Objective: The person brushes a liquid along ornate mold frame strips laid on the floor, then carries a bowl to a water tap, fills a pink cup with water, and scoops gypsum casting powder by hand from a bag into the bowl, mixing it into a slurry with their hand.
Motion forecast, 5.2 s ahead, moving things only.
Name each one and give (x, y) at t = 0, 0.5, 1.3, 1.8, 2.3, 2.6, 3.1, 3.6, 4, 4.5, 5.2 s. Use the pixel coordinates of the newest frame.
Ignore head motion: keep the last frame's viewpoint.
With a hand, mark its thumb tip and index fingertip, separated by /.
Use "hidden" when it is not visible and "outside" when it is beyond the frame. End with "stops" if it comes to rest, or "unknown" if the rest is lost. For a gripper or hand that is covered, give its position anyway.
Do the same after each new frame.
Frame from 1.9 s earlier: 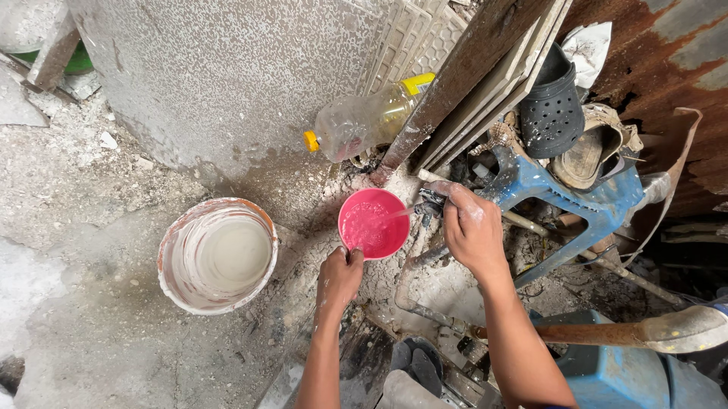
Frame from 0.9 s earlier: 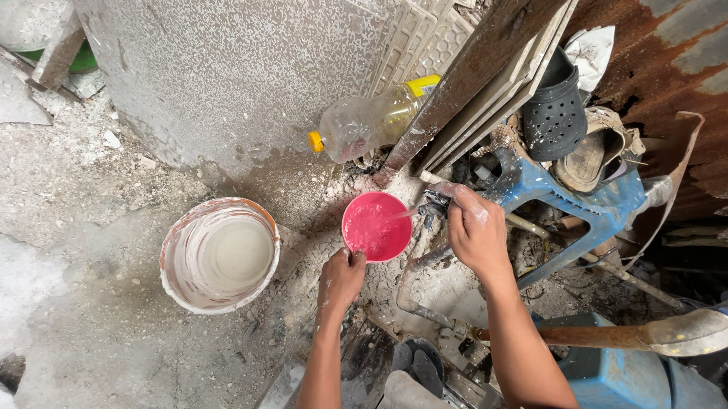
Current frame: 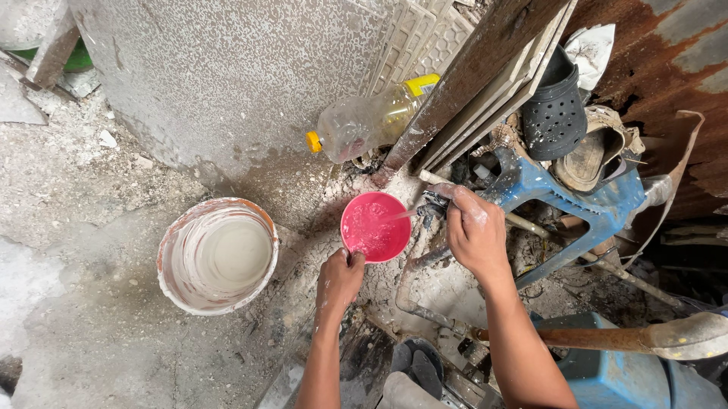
pink plastic cup with handle: (375, 227) (377, 225) (378, 224) (381, 225) (382, 225) (381, 225) (381, 226) (382, 224) (370, 221) (240, 238) (174, 272)
left hand: (359, 253)/(359, 265) (359, 252)/(360, 267) (361, 250)/(358, 265) (361, 253)/(361, 265) (364, 253)/(361, 266) (363, 253)/(361, 263) (364, 252)/(363, 265) (365, 252)/(365, 264) (354, 248)/(352, 265) (251, 279)/(240, 290) (220, 307)/(205, 304)
right hand: (458, 204)/(441, 191) (458, 205)/(438, 191) (458, 205)/(436, 190) (457, 206)/(436, 192) (459, 206)/(437, 192) (459, 206)/(438, 192) (458, 207)/(438, 195) (458, 214)/(434, 218) (467, 225)/(445, 228) (310, 259)/(302, 255) (296, 254)/(291, 251)

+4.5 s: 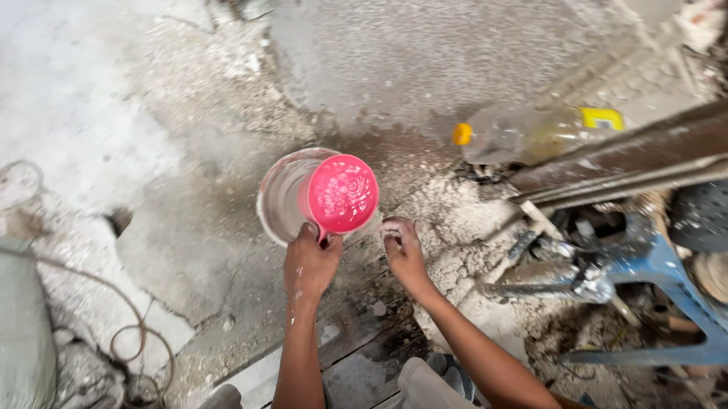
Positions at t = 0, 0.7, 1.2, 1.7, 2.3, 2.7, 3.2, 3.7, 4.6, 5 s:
pink plastic cup with handle: (341, 194) (270, 199) outside outside outside outside outside hidden hidden hidden
plaster-coated orange bowl: (298, 199) (298, 199) (298, 199) (298, 199) (307, 198) (261, 212) hidden hidden hidden hidden
left hand: (334, 234)/(320, 238) (292, 244)/(281, 236) (384, 89)/(391, 70) outside (277, 196)/(267, 200) (213, 243)/(209, 250) unknown
right hand: (387, 239)/(382, 232) (372, 227)/(368, 222) (455, 250)/(441, 235) (436, 258)/(421, 247) (338, 185)/(353, 198) (352, 185)/(360, 200) unknown

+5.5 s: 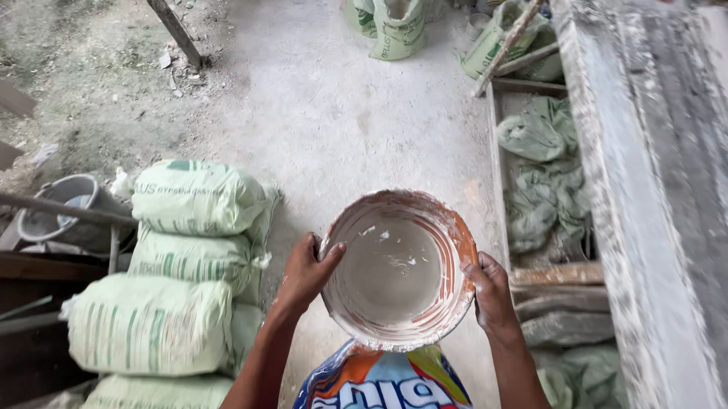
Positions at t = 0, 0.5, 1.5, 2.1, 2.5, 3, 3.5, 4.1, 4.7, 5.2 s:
plaster-coated orange bowl: (397, 270) (360, 76) outside (383, 49) (407, 63) (414, 53) stops
left hand: (342, 249)/(322, 261) (313, 63)/(303, 80) outside (371, 26)/(364, 28) (401, 47)/(398, 50) (397, 50)/(406, 43) outside outside outside outside
right hand: (465, 267)/(463, 269) (417, 83)/(417, 87) (422, 11)/(421, 15) (404, 68)/(399, 72) (425, 77)/(423, 81) (440, 56)/(450, 60) (404, 29)/(417, 32) (391, 35)/(396, 48) stops

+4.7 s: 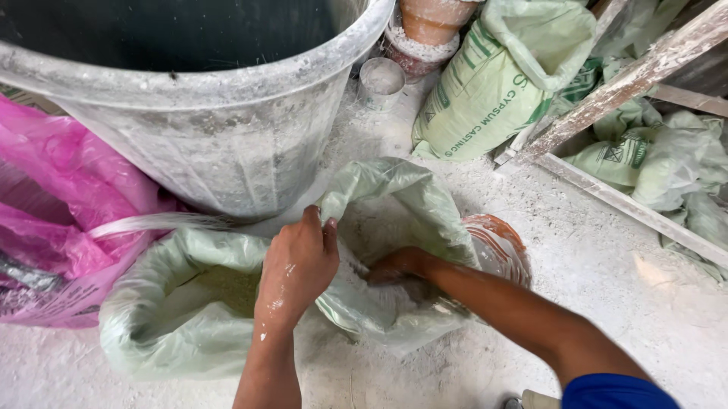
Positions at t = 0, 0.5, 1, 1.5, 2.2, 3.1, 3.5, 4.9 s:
plaster-coated orange bowl: (493, 254) (493, 254) (493, 254) (493, 254) (493, 254) (476, 269) (463, 283) (483, 285)
left hand: (332, 221)/(317, 220) (347, 224)/(334, 223) (345, 211)/(334, 215) (367, 222)/(325, 195) (446, 254)/(437, 237) (467, 295)/(464, 302) (436, 281)/(425, 282) (333, 219)/(342, 175)
right hand: (363, 271)/(374, 269) (366, 280)/(371, 277) (349, 268)/(346, 259) (339, 250)/(332, 241) (468, 258)/(461, 236) (490, 222)/(496, 217) (478, 247)/(491, 251) (348, 286)/(337, 274)

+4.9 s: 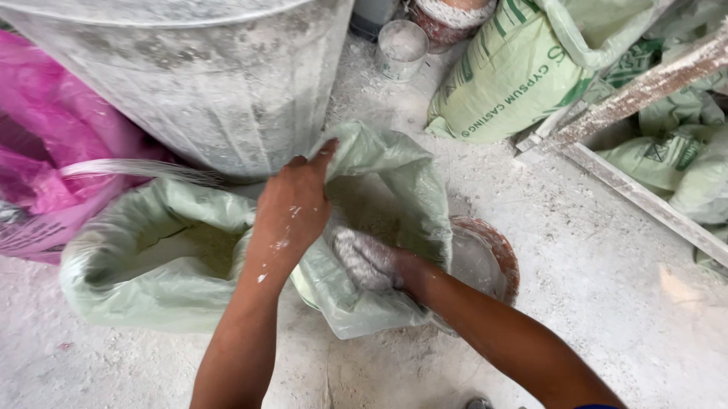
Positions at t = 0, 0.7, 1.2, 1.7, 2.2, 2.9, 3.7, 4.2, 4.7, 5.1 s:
left hand: (316, 185)/(330, 138) (414, 180)/(397, 139) (420, 188)/(400, 144) (314, 175)/(323, 143) (325, 186)/(335, 148) (344, 182)/(342, 128) (388, 183)/(384, 146) (317, 169)/(334, 148) (320, 177)/(341, 145) (338, 167)/(342, 142)
right hand: (334, 259)/(326, 246) (450, 222)/(439, 201) (458, 250)/(452, 245) (356, 225)/(351, 205) (321, 248)/(320, 231) (369, 224)/(363, 191) (473, 240)/(465, 232) (334, 200)/(334, 178) (322, 247)/(322, 229) (313, 234)/(311, 206)

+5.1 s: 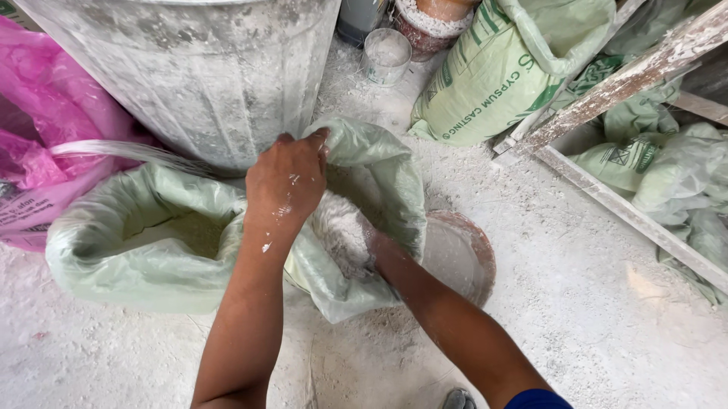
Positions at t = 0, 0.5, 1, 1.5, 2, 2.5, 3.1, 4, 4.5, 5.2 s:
left hand: (323, 153)/(327, 131) (382, 180)/(372, 135) (412, 195)/(403, 155) (308, 161)/(311, 119) (290, 161)/(304, 126) (315, 152)/(305, 114) (382, 182)/(376, 142) (315, 180)/(319, 138) (289, 168)/(311, 132) (300, 171)/(316, 138)
right hand: (298, 222)/(297, 195) (428, 215)/(424, 189) (450, 237)/(448, 234) (361, 217)/(355, 209) (295, 233)/(310, 228) (307, 206)/(304, 215) (441, 213)/(428, 209) (327, 242)/(325, 213) (314, 248)/(318, 233) (309, 239)/(307, 239)

